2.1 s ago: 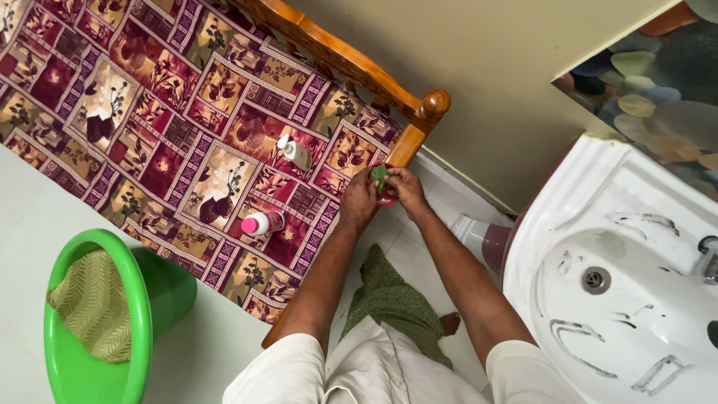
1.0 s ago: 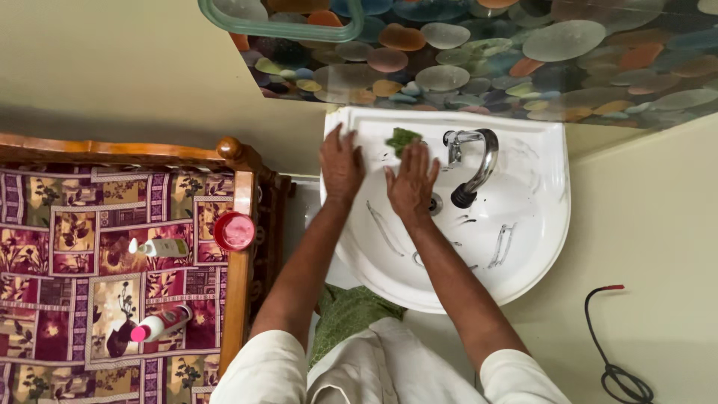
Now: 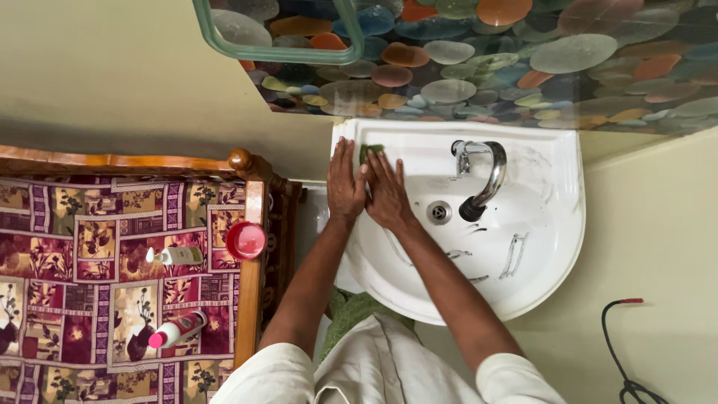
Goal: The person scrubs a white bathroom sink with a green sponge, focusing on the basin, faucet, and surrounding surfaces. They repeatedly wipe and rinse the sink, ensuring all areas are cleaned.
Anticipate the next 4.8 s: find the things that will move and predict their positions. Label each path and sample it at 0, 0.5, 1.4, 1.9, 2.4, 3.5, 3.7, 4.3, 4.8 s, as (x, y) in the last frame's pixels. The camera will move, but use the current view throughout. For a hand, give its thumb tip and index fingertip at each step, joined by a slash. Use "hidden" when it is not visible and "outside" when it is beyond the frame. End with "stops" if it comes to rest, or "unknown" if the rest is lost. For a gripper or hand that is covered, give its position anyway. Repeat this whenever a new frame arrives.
green scrub sponge: (371, 154) (381, 154) (482, 159) (543, 181) (552, 143) (557, 153) (535, 178) (542, 171) (530, 190)
left hand: (363, 166)/(351, 142) (378, 187)/(382, 156) (497, 222)/(510, 185) (525, 207)/(527, 172) (523, 212)/(529, 167) (482, 204)/(510, 165) (460, 196)/(487, 162) (436, 203)/(452, 177) (395, 198)/(406, 156)
right hand: (364, 193)/(367, 159) (375, 192)/(379, 159) (474, 184)/(478, 159) (536, 191)/(554, 177) (549, 148)/(549, 148) (535, 168)/(565, 146) (497, 202)/(529, 175) (499, 197)/(539, 170) (526, 153)/(563, 135)

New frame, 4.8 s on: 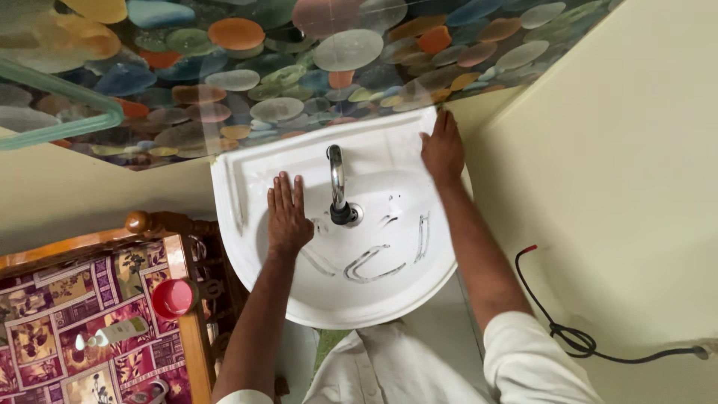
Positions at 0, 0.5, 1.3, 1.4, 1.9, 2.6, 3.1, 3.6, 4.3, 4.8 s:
green scrub sponge: (429, 173) (427, 192) (400, 232) (383, 233) (329, 228) (263, 229) (229, 170) (226, 172) (283, 183) (296, 189)
left hand: (299, 221)/(295, 178) (274, 214)/(277, 181) (258, 209)/(248, 185) (252, 208)/(233, 186) (243, 208)/(228, 187) (218, 215)/(225, 195) (209, 220)/(210, 200) (216, 226)/(211, 206) (259, 217)/(235, 195) (255, 201)/(230, 183)
right hand: (419, 136)/(445, 109) (421, 221)/(418, 191) (393, 260)/(394, 238) (366, 262)/(370, 238) (306, 259)/(323, 230) (266, 272)/(257, 236) (235, 209)/(216, 180) (228, 211)/(216, 185) (275, 203)/(288, 169) (277, 219)/(296, 183)

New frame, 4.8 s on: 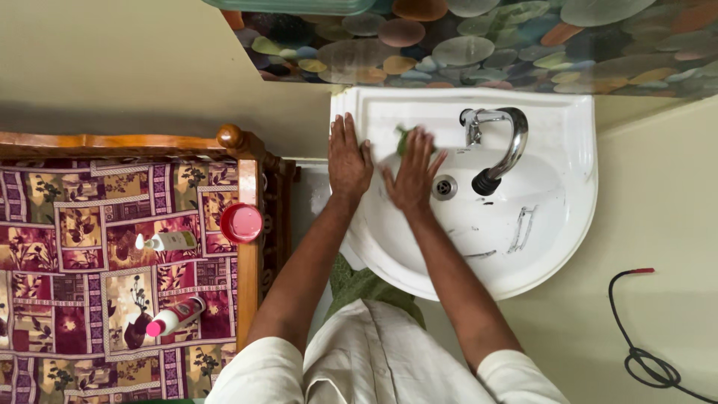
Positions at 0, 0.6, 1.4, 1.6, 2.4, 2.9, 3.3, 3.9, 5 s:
green scrub sponge: (408, 140) (413, 212) (496, 187) (392, 236) (378, 178) (381, 143) (385, 145) (374, 172) (540, 193)
left hand: (366, 142)/(345, 115) (367, 138)/(350, 113) (365, 138)/(350, 114) (362, 136)/(346, 113) (361, 136)/(347, 113) (361, 135)/(350, 114) (357, 135)/(349, 113) (330, 140)/(331, 118) (370, 142)/(346, 116)
right hand: (379, 166)/(410, 134) (402, 240)/(416, 217) (453, 213)/(488, 183) (392, 255)/(392, 232) (356, 216)/(372, 180) (365, 179)/(374, 141) (374, 176)/(385, 136) (358, 211)/(365, 175) (527, 231)/(543, 187)

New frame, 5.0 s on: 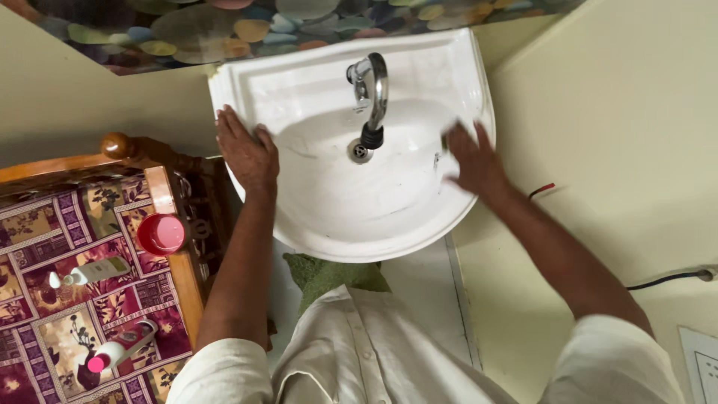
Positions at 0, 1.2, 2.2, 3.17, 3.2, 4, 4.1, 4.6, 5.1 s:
green scrub sponge: (449, 140) (443, 87) (459, 66) (421, 97) (434, 88) (456, 56) (452, 43) (386, 94) (403, 128)
right hand: (446, 180)/(449, 133) (435, 94)/(457, 62) (441, 72)/(474, 49) (396, 108)/(421, 88) (410, 96)/(441, 76) (445, 51)/(466, 56) (446, 43)/(463, 49) (373, 119)/(389, 86) (382, 163)/(393, 124)

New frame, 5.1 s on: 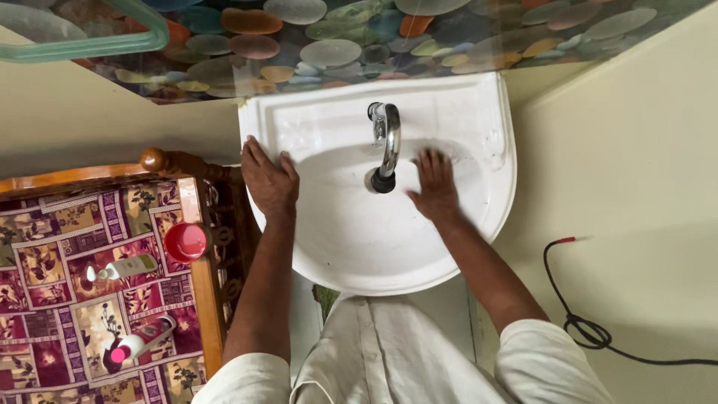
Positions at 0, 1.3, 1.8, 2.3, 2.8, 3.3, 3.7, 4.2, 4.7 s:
green scrub sponge: (426, 157) (305, 216) (409, 166) (370, 237) (299, 223) (344, 155) (457, 134) (328, 139) (312, 123)
left hand: (282, 152)/(248, 136) (275, 153)/(245, 136) (273, 153)/(243, 135) (272, 152)/(242, 134) (272, 150)/(251, 129) (261, 149)/(248, 125) stops
right hand: (403, 190)/(417, 153) (296, 242)/(298, 214) (393, 203)/(408, 163) (365, 270)/(362, 247) (300, 251)/(300, 219) (327, 159)/(364, 141) (403, 130)/(433, 119) (315, 180)/(311, 146) (288, 134)/(311, 103)

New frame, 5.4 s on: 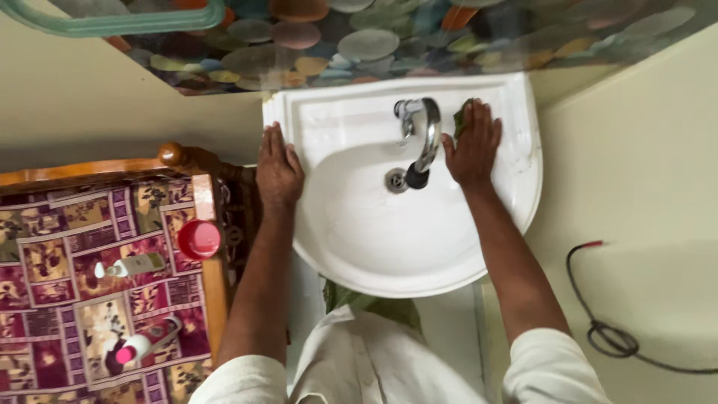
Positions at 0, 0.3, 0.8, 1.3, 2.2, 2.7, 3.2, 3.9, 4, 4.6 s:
green scrub sponge: (463, 118) (439, 100) (502, 129) (494, 96) (480, 98) (477, 128) (491, 142) (514, 97) (507, 111) (416, 120)
left hand: (289, 146)/(275, 123) (291, 145)/(274, 124) (331, 167)/(304, 122) (335, 169)/(305, 122) (334, 167)/(305, 122) (334, 171)/(307, 124) (344, 165)/(296, 130) (496, 283)/(499, 303) (511, 307)/(529, 336) (312, 177)/(249, 151)
right hand: (444, 135)/(472, 108) (413, 113)/(446, 85) (484, 133)/(519, 123) (467, 108)/(507, 90) (461, 98)/(501, 89) (438, 157)/(479, 120) (456, 177)/(491, 142) (482, 115)/(514, 102) (488, 131)/(508, 114) (430, 138)/(416, 123)

